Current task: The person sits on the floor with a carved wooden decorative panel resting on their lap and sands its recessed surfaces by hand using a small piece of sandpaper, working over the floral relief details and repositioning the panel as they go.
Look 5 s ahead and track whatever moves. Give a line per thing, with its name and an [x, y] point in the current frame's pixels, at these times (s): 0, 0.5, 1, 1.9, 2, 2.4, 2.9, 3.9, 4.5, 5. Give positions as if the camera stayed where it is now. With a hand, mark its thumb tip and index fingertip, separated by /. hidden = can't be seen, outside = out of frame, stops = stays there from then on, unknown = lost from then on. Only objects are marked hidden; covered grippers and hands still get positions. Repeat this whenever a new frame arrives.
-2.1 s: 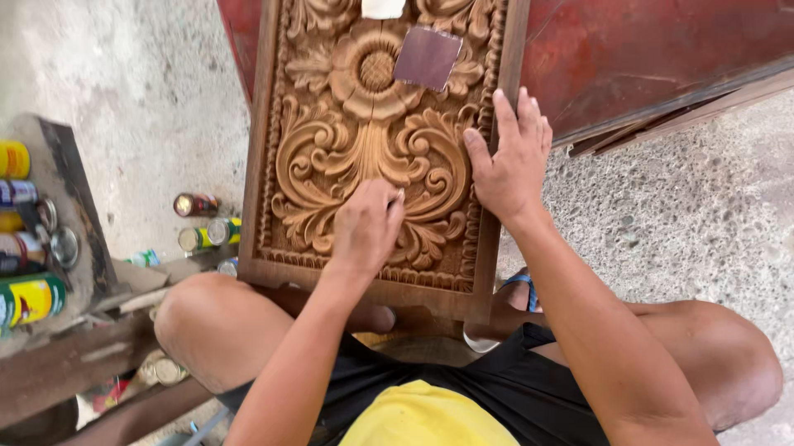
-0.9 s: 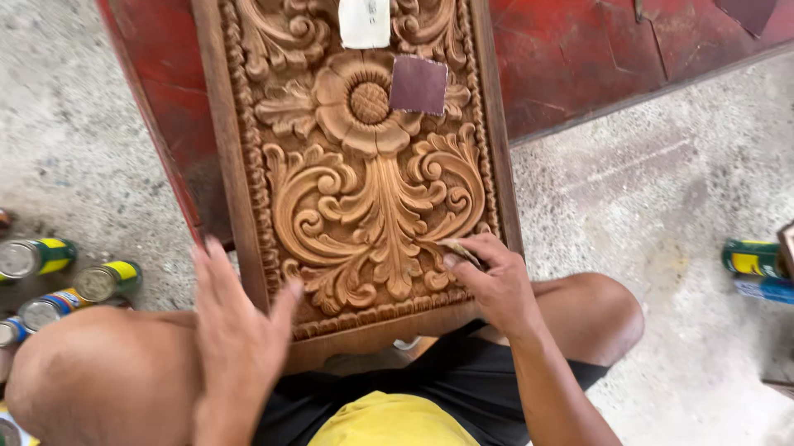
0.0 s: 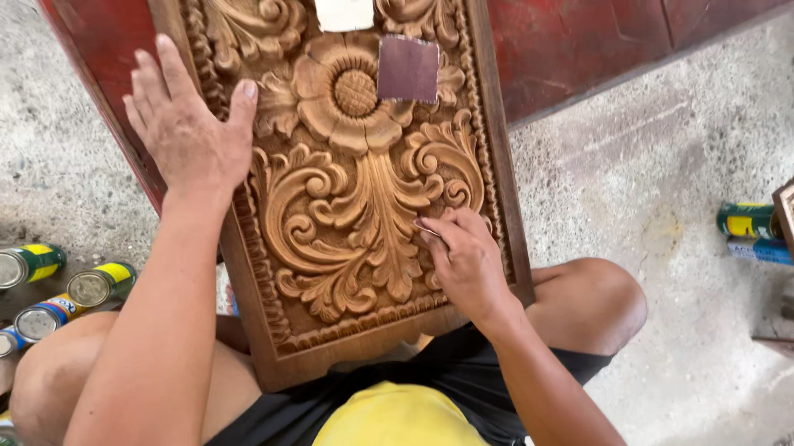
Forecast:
small folded sandpaper piece: [427, 229] [422, 226] [434, 234] [435, 239] [421, 230] [422, 246] [430, 243] [422, 252] [461, 216] [444, 207]
left hand: [252, 88]/[156, 36] [249, 88]/[153, 36] [248, 91]/[154, 37] [248, 91]/[155, 38] [247, 91]/[154, 39] [249, 88]/[154, 35] [252, 89]/[157, 36] [250, 91]/[155, 38] [256, 89]/[161, 36] [268, 81]/[172, 24]
right hand: [427, 232]/[424, 217] [434, 230]/[425, 220] [430, 235]/[428, 227] [422, 243]/[424, 231] [425, 243]/[426, 230] [428, 244]/[422, 232] [439, 240]/[428, 230] [422, 248]/[422, 239] [440, 235]/[443, 231] [426, 231]/[440, 220]

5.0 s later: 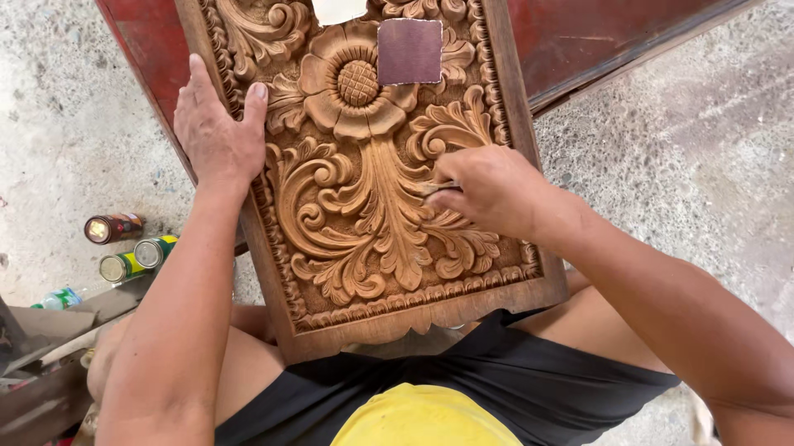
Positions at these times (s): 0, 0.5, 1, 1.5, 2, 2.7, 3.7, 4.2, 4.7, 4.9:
carved wooden panel: [360, 114] [364, 98] [367, 99] [365, 107] [364, 110] [361, 108] [345, 92] [349, 89] [377, 88] [374, 92]
small folded sandpaper piece: [443, 188] [526, 149] [426, 178] [443, 171] [442, 169] [427, 169] [391, 255] [423, 140] [429, 144] [437, 143]
left hand: [264, 78]/[181, 41] [278, 150]/[220, 108] [308, 290]/[252, 273] [309, 294]/[255, 274] [306, 290]/[257, 273] [309, 294]/[258, 275] [380, 270]/[387, 226] [431, 154]/[424, 142] [438, 142]/[429, 142] [453, 140]/[443, 137]
right hand: [421, 215]/[442, 203] [498, 169]/[507, 162] [421, 189]/[436, 177] [434, 184]/[457, 175] [425, 176]/[444, 175] [430, 179]/[447, 176] [397, 271]/[392, 241] [532, 151]/[581, 119] [522, 151]/[566, 120] [519, 150]/[562, 118]

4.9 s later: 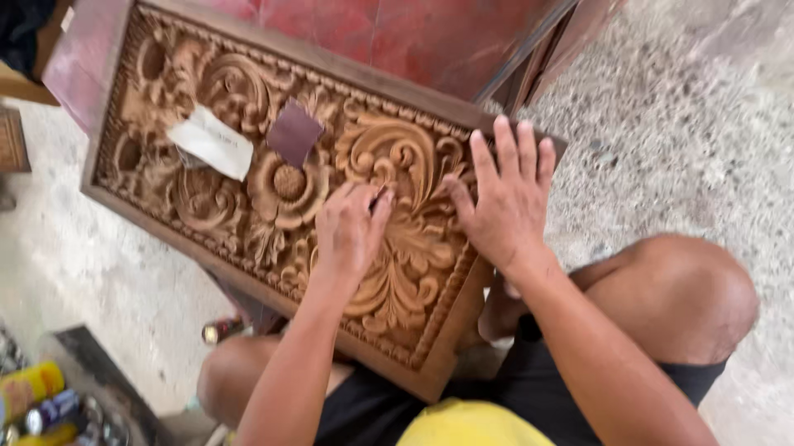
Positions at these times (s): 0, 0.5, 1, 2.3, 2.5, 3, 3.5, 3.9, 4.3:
small folded sandpaper piece: [378, 197] [390, 185] [386, 189] [378, 183] [378, 184] [377, 184] [385, 183] [379, 181] [388, 177]
left hand: [390, 190]/[385, 189] [391, 189]/[382, 193] [393, 184]/[385, 188] [398, 175]/[383, 178] [392, 181]/[379, 183] [397, 176]/[380, 186] [380, 191]/[376, 195] [384, 186]/[375, 187] [391, 179]/[376, 180]
right hand: [446, 178]/[477, 132] [507, 159]/[557, 120] [502, 157]/[554, 119] [505, 151]/[559, 110] [506, 153]/[560, 110] [502, 153]/[558, 109] [507, 148]/[561, 108] stops

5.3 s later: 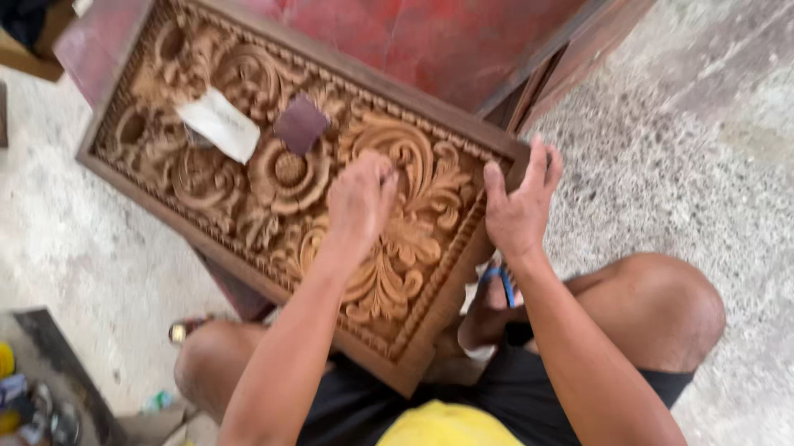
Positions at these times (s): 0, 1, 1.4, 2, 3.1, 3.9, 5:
carved wooden panel: [300, 173] [297, 172] [292, 172] [265, 174] [265, 174] [276, 174] [251, 139]
small folded sandpaper piece: [386, 181] [392, 180] [385, 178] [437, 172] [386, 151] [515, 212] [308, 182]
left hand: [388, 167]/[382, 181] [387, 184]/[386, 181] [397, 185]/[384, 181] [335, 313]/[317, 289] [273, 414]/[264, 409] [283, 247]/[221, 233] [196, 267]/[160, 314]
right hand: [488, 165]/[539, 132] [490, 164]/[543, 133] [494, 161]/[546, 130] [428, 181]/[431, 184] [373, 176]/[383, 167] [499, 226]/[505, 226] [302, 199]/[319, 196]

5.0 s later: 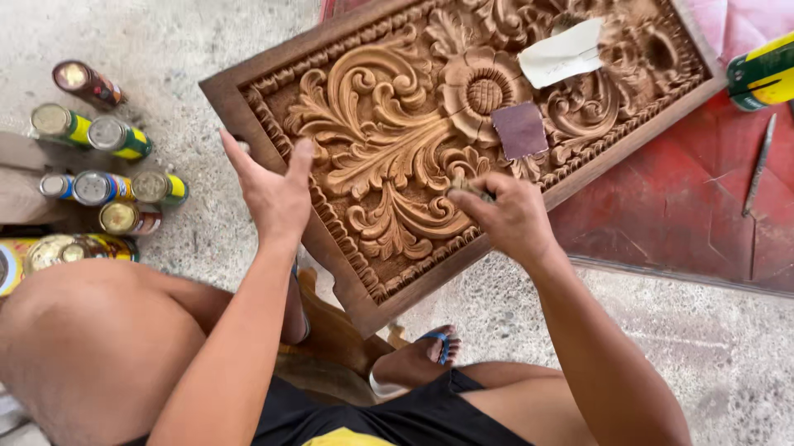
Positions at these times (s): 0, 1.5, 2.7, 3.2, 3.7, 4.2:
small folded sandpaper piece: [473, 190] [442, 174] [451, 176] [433, 187] [450, 177] [534, 202]
left hand: [299, 128]/[206, 118] [305, 123]/[208, 112] [305, 128]/[207, 112] [307, 130]/[214, 116] [307, 126]/[209, 112] [323, 133]/[198, 108]
right hand: [456, 195]/[462, 204] [434, 180]/[444, 190] [441, 187]/[451, 190] [434, 190]/[447, 189] [443, 187]/[454, 187] [509, 203]/[530, 200]

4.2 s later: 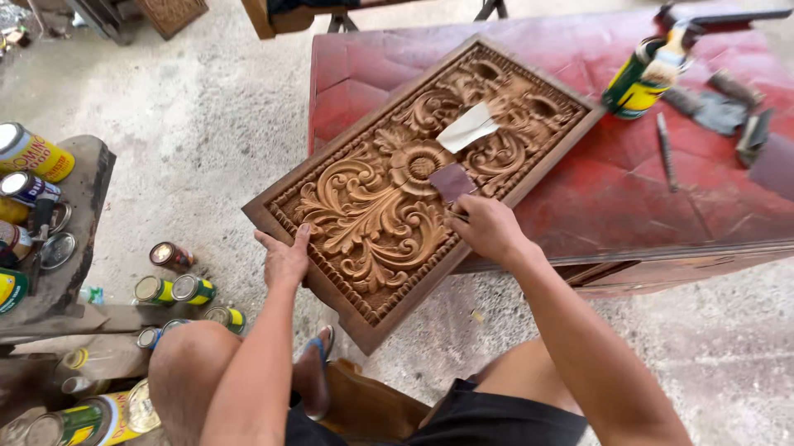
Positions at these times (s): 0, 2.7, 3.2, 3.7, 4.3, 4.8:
small folded sandpaper piece: [457, 213] hidden hidden hidden [374, 157] [332, 213]
left hand: [312, 212]/[240, 221] outside outside [20, 140]/[18, 136] [259, 189]/[272, 178] [343, 204]/[351, 204]

